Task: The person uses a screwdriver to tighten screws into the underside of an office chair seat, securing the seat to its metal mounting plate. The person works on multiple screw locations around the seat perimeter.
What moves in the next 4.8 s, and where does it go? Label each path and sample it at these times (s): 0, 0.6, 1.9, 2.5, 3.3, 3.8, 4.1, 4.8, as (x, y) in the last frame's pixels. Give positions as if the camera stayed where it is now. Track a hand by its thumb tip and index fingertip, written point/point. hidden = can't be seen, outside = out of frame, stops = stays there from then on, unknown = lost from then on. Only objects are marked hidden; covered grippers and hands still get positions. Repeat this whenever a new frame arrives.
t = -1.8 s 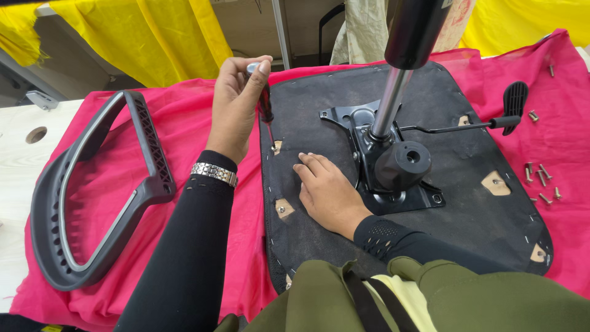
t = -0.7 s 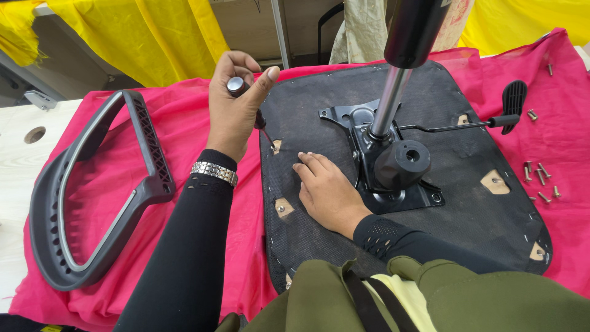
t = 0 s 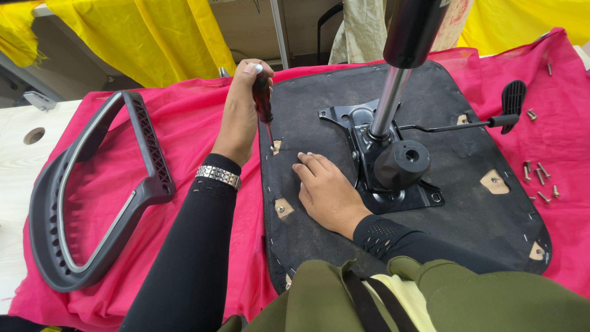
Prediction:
left hand: (250, 65)/(270, 75) (247, 55)/(264, 64) (257, 59)/(256, 62) (239, 57)/(259, 59) (250, 55)/(264, 63) (284, 69)/(269, 72) (283, 60)/(279, 73) (286, 66)/(269, 68)

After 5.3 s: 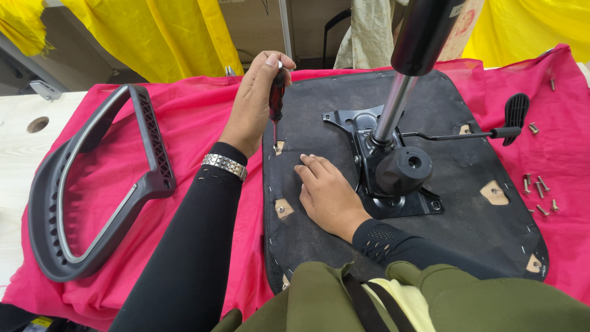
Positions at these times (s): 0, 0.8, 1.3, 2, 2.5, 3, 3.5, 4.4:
left hand: (273, 55)/(291, 68) (275, 63)/(273, 66) (251, 53)/(272, 58) (258, 56)/(277, 63) (276, 60)/(270, 60) (285, 67)/(273, 66) (256, 56)/(271, 60) (270, 62)/(274, 62)

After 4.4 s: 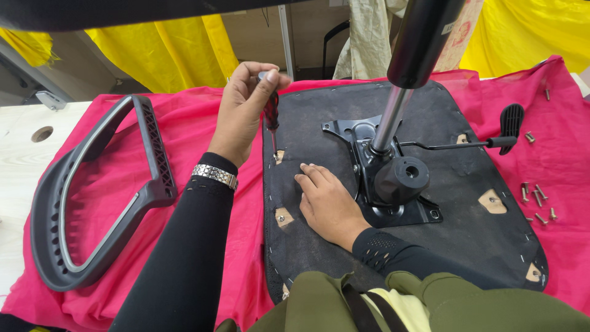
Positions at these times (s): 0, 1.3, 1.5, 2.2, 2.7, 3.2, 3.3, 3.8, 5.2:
red and black screwdriver: (271, 114) (266, 114) (269, 114) (272, 113) (264, 122) (266, 115) (270, 119) (302, 120) (311, 167)
left hand: (270, 75)/(275, 75) (254, 71)/(266, 78) (268, 71)/(274, 77) (268, 73)/(273, 74) (270, 76)/(260, 84) (255, 80)/(268, 80) (270, 87)/(271, 86) (313, 125)/(294, 110) (280, 156)/(281, 148)
right hand: (305, 197)/(300, 176) (306, 196)/(300, 176) (305, 196)/(299, 176) (306, 196)/(300, 176) (306, 195)/(300, 176) (305, 195)/(300, 176) (305, 193)/(298, 174) (288, 132)/(295, 104) (323, 194)/(303, 175)

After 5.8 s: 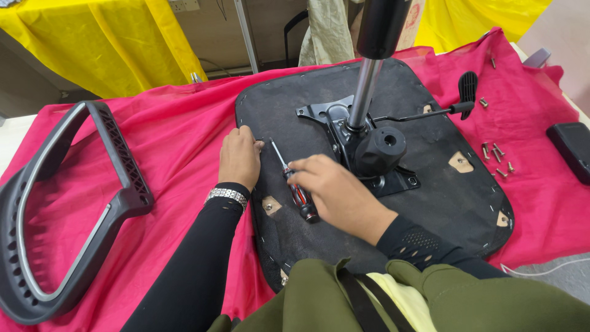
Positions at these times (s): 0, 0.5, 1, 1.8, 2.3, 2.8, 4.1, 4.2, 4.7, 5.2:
right hand: (314, 191)/(294, 183) (320, 168)/(306, 162) (319, 167)/(306, 162) (323, 170)/(310, 167) (324, 170)/(311, 167) (326, 170)/(314, 167) (323, 173)/(312, 170) (324, 173)/(312, 170) (322, 172)/(309, 170) (312, 172)/(300, 170)

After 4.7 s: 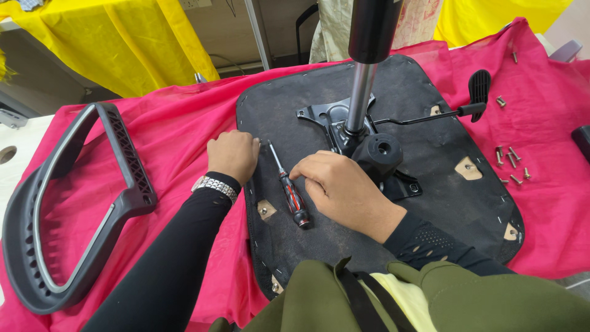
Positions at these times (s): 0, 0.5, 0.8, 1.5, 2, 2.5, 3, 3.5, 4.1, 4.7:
left hand: (257, 142)/(246, 150) (256, 143)/(243, 145) (239, 144)/(229, 142) (254, 174)/(241, 157) (254, 173)/(239, 157) stops
right hand: (310, 179)/(297, 177) (299, 179)/(288, 176) (288, 156)/(276, 150) (245, 151)/(247, 148) (250, 149)/(245, 141) (249, 153)/(247, 144) (245, 154)/(246, 143) (247, 147)/(248, 145) (244, 149)/(244, 144) (242, 142)/(240, 141)

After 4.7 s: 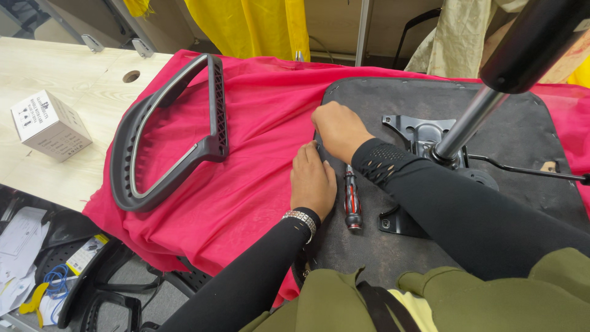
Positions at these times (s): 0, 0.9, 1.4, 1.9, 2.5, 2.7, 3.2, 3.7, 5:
red and black screwdriver: (350, 187) (350, 187) (350, 187) (350, 187) (349, 187) (351, 166) (338, 165) (331, 165) (305, 166)
left hand: (327, 163)/(313, 142) (327, 163)/(320, 142) (326, 164)/(318, 142) (324, 163)/(316, 143) (297, 189)/(298, 174) (307, 200)/(304, 184) (315, 207)/(310, 192) (315, 205)/(310, 191) (316, 194)/(317, 189)
right hand: (324, 129)/(323, 127) (427, 137)/(413, 120) unknown

